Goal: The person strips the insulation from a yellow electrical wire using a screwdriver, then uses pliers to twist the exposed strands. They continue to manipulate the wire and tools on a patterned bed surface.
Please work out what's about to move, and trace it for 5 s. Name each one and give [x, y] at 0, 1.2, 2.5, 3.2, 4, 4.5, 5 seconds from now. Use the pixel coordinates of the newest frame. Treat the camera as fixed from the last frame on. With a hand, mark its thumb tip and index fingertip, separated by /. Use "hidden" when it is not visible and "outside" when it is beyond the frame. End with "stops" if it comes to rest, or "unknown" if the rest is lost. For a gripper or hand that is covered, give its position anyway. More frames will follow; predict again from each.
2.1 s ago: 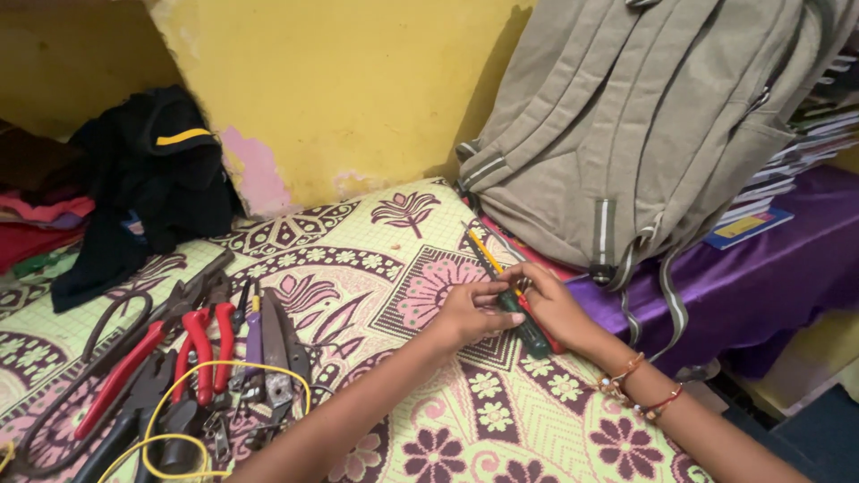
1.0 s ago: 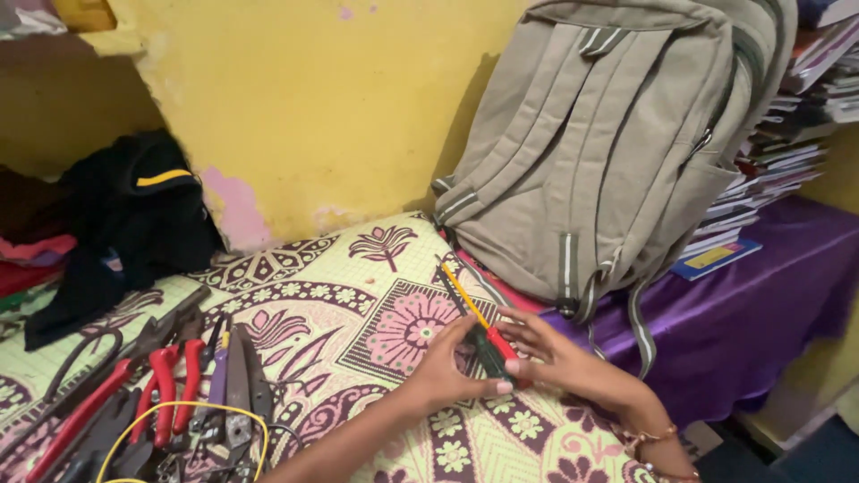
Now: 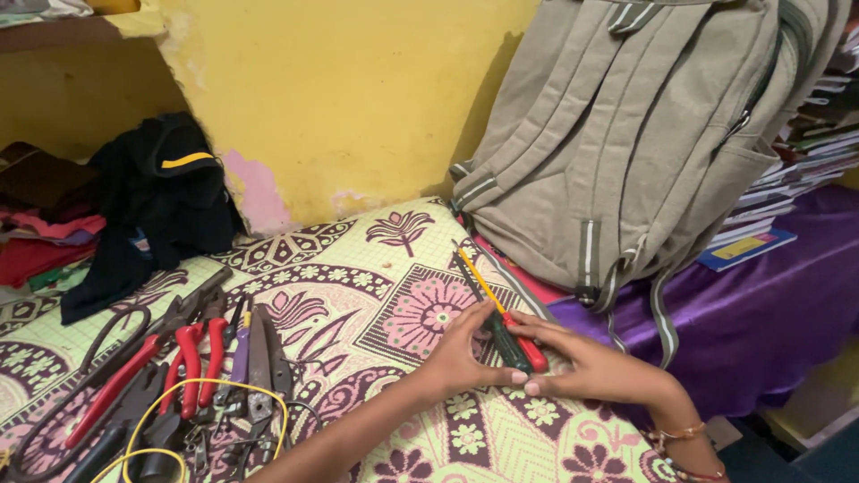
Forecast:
purple-handled screwdriver with yellow sleeve: [243, 341] [243, 341] [292, 441] [300, 431] [294, 426] [292, 433] [291, 433]
red-handled screwdriver with yellow shaft: [502, 311] [472, 321] stops
dark green-handled screwdriver: [490, 315] [452, 330] stops
left hand: [517, 385]/[488, 304] [182, 459]/[176, 443] [216, 480]/[224, 443] outside/[216, 477] [204, 482]/[214, 458] [199, 472]/[206, 466] [201, 477]/[199, 469]
right hand: [527, 391]/[508, 327] [241, 414]/[239, 386] [319, 429]/[307, 421] [347, 389]/[327, 403] [328, 421]/[321, 412] [336, 382]/[313, 409] [331, 407]/[318, 390]

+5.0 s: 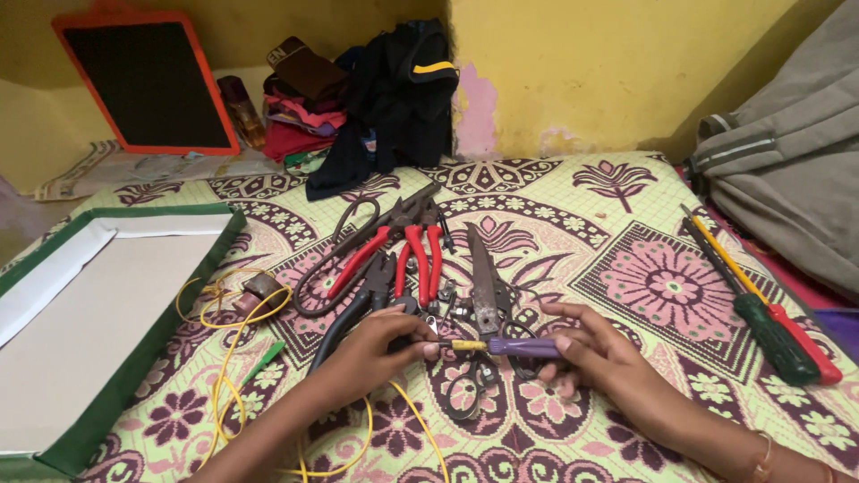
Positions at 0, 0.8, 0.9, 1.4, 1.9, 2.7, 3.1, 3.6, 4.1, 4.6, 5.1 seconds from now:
purple-handled screwdriver with yellow sleeve: [502, 346] [503, 356] [504, 357] [501, 350] [502, 351] [504, 354] [506, 359] [513, 355] [511, 333] [504, 342] [511, 301]
left hand: [436, 353]/[428, 345] [436, 354]/[438, 344] [437, 354]/[437, 345] [436, 363]/[438, 349] [436, 360]/[437, 346] [437, 353]/[437, 342] [438, 355]/[437, 344] [439, 360]/[437, 347] [438, 350]/[435, 344] [432, 339]/[418, 353] [443, 300]/[439, 296]
right hand: [564, 336]/[542, 316] [564, 329]/[536, 332] [562, 329]/[535, 332] [548, 364]/[533, 333] [545, 360]/[530, 342] [536, 367]/[521, 353] [541, 366]/[524, 359] [557, 343]/[534, 340] [567, 327]/[544, 326] [561, 326]/[553, 364] [549, 307]/[537, 293]

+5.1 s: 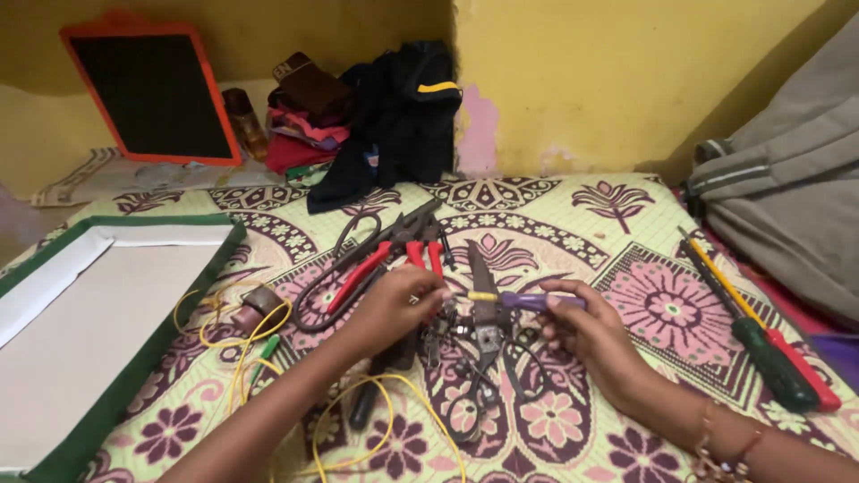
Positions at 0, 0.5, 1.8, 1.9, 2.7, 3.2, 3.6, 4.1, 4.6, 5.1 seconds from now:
left hand: [446, 299]/[442, 295] [451, 284]/[443, 280] [465, 312]/[452, 294] [464, 310]/[451, 294] [460, 303]/[449, 295] [462, 298]/[452, 288] [459, 298]/[454, 289] [444, 296]/[448, 283] [456, 298]/[451, 288] [454, 301]/[454, 291]
right hand: [553, 307]/[540, 293] [524, 324]/[512, 294] [528, 323]/[521, 297] [527, 323]/[520, 296] [531, 326]/[516, 295] [535, 319]/[519, 276] [534, 316]/[522, 291] [535, 309]/[528, 288] [550, 279]/[540, 257] [575, 255]/[549, 269]

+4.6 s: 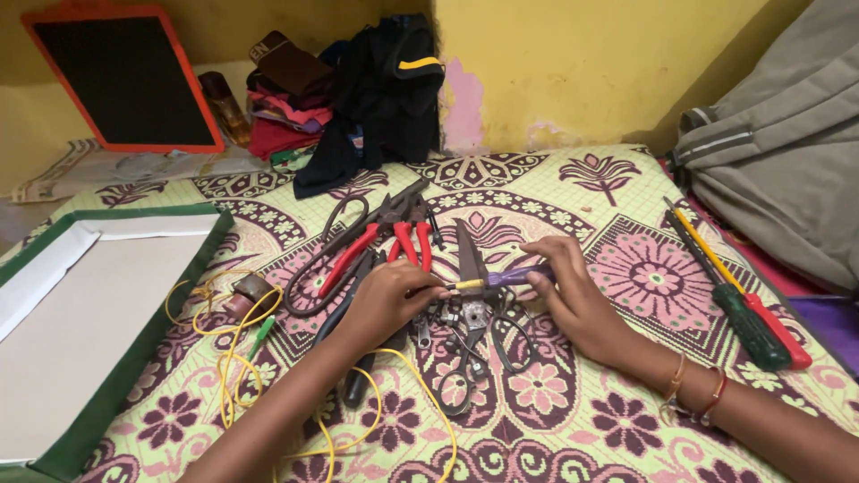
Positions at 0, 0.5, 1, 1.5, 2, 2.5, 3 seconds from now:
purple-handled screwdriver with yellow sleeve: [498, 279] [511, 292] [503, 287] [496, 283] [500, 284] [503, 272] [492, 267]
left hand: [444, 295]/[438, 285] [441, 298]/[441, 288] [445, 302]/[441, 291] [446, 303]/[439, 288] [439, 289]/[442, 279] [442, 292]/[438, 287] [431, 275]/[425, 271]
right hand: [535, 273]/[525, 252] [559, 249]/[534, 263] [555, 251]/[530, 258] [552, 265]/[530, 257] [557, 256]/[540, 256] [563, 251]/[547, 252] [541, 269]/[528, 255]

